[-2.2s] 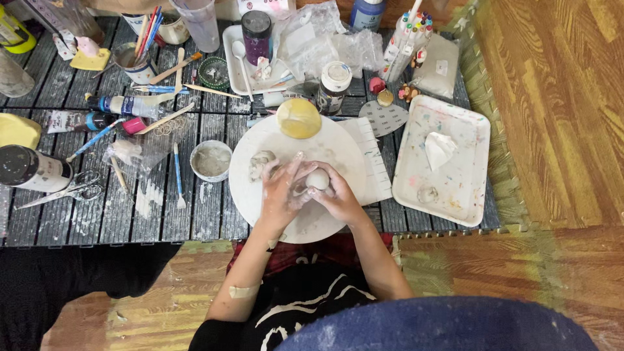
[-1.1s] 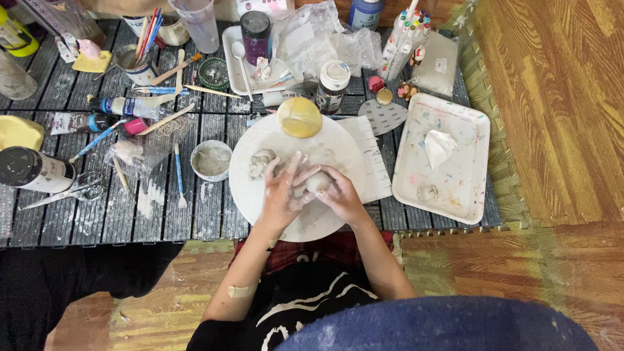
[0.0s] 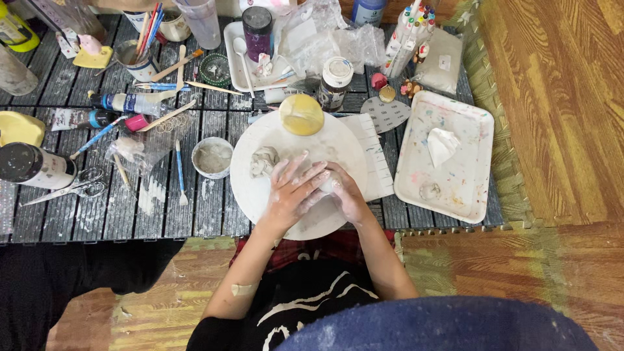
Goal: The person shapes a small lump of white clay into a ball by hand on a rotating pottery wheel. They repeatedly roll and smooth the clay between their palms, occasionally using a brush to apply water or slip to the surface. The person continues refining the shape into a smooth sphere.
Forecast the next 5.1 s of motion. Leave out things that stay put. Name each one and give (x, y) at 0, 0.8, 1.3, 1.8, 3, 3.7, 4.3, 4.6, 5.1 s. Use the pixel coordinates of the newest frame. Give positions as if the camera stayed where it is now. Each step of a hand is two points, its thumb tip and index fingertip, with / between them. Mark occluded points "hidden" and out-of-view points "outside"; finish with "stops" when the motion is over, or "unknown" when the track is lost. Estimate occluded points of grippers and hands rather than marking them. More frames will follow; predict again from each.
smooth clay ball: (329, 182) (330, 185) (324, 183) (317, 177) (313, 181) (317, 181) (314, 186) (317, 180) (318, 179)
left hand: (321, 191)/(324, 174) (325, 199)/(325, 178) (320, 191)/(318, 170) (319, 189)/(317, 165) (317, 193)/(310, 162) (319, 194)/(298, 152) (322, 199)/(307, 162) (323, 196)/(308, 165) (323, 193)/(315, 168)
right hand: (334, 181)/(320, 163) (340, 184)/(324, 157) (332, 192)/(321, 156) (316, 188)/(319, 161) (316, 188)/(317, 162) (316, 191)/(328, 151) (316, 195)/(331, 150) (319, 189)/(334, 149) (323, 186)/(334, 150)

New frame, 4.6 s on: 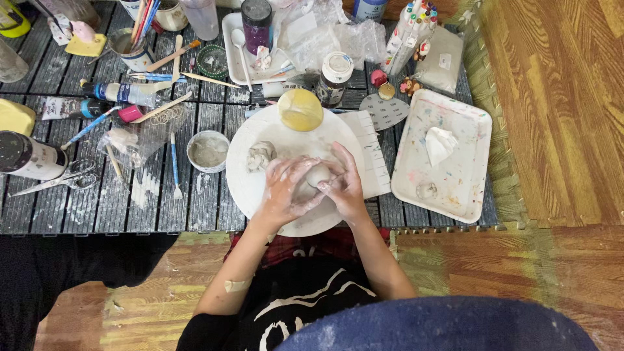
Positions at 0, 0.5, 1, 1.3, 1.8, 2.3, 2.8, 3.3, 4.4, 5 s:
large rough clay lump: (260, 156) (260, 156) (260, 156) (262, 171) (261, 171) (257, 178) (237, 164) (236, 152) stops
small clay piece: hidden hidden hidden hidden hidden (290, 173) (341, 164) (373, 163) (356, 159) (360, 164)
left hand: (323, 192)/(310, 160) (323, 189)/(317, 163) (311, 185)/(285, 149) (273, 182)/(266, 151) (261, 170)/(258, 151) (277, 168)/(272, 162) (273, 165)/(249, 145) (282, 183)/(261, 162) (286, 184)/(279, 168) (287, 184)/(280, 169)
right hand: (319, 184)/(336, 145) (323, 181)/(335, 145) (323, 178)/(330, 152) (317, 184)/(322, 164) (284, 179)/(284, 150) (292, 174)/(284, 161) (353, 156)/(343, 148) (373, 159)/(386, 151) (359, 157)/(363, 139) (362, 155)/(366, 141)

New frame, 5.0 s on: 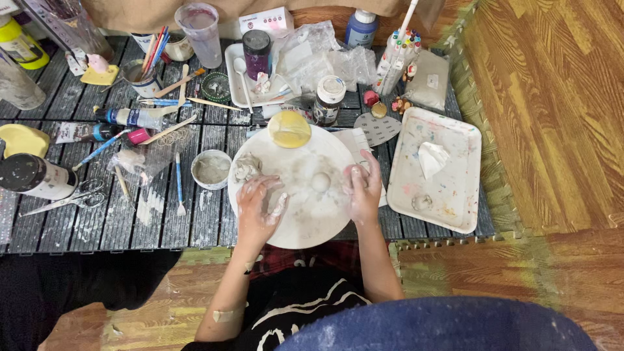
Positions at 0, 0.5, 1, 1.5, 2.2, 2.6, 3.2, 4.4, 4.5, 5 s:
small clay piece: (355, 178) (352, 185) hidden hidden (293, 187) (293, 181) (293, 173) (207, 175) (211, 174) (224, 177)
left hand: (286, 198)/(280, 184) (282, 194)/(277, 183) (271, 180)/(319, 155) (255, 189)/(306, 146) (245, 142)/(286, 87) (319, 204)/(319, 144) (297, 178)/(297, 158) (213, 173)/(217, 165) (218, 172)/(218, 161) (229, 173)/(227, 157)
right hand: (357, 170)/(360, 157) (359, 171)/(355, 162) (289, 224)/(287, 188) (289, 226)/(294, 171) (299, 191)/(299, 136) (382, 121)/(379, 69) (301, 181)/(300, 164) (250, 173)/(234, 149) (253, 172)/(233, 145) (255, 164)/(237, 155)

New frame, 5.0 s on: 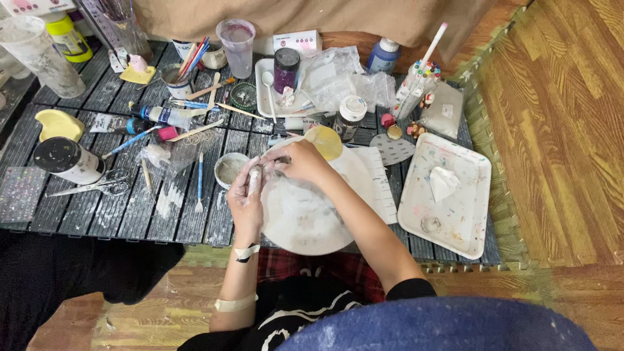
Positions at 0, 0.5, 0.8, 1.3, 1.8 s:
small clay piece: (253, 177) (274, 181) (287, 183) (310, 187) (312, 194)
left hand: (258, 173)/(257, 159) (252, 173)/(254, 157) (272, 177)/(269, 157) (298, 189)/(303, 171) (313, 200)/(312, 183)
right hand: (280, 168)/(265, 158) (277, 178)/(270, 152) (290, 196)/(283, 172) (315, 194)/(312, 178) (323, 207)/(318, 184)

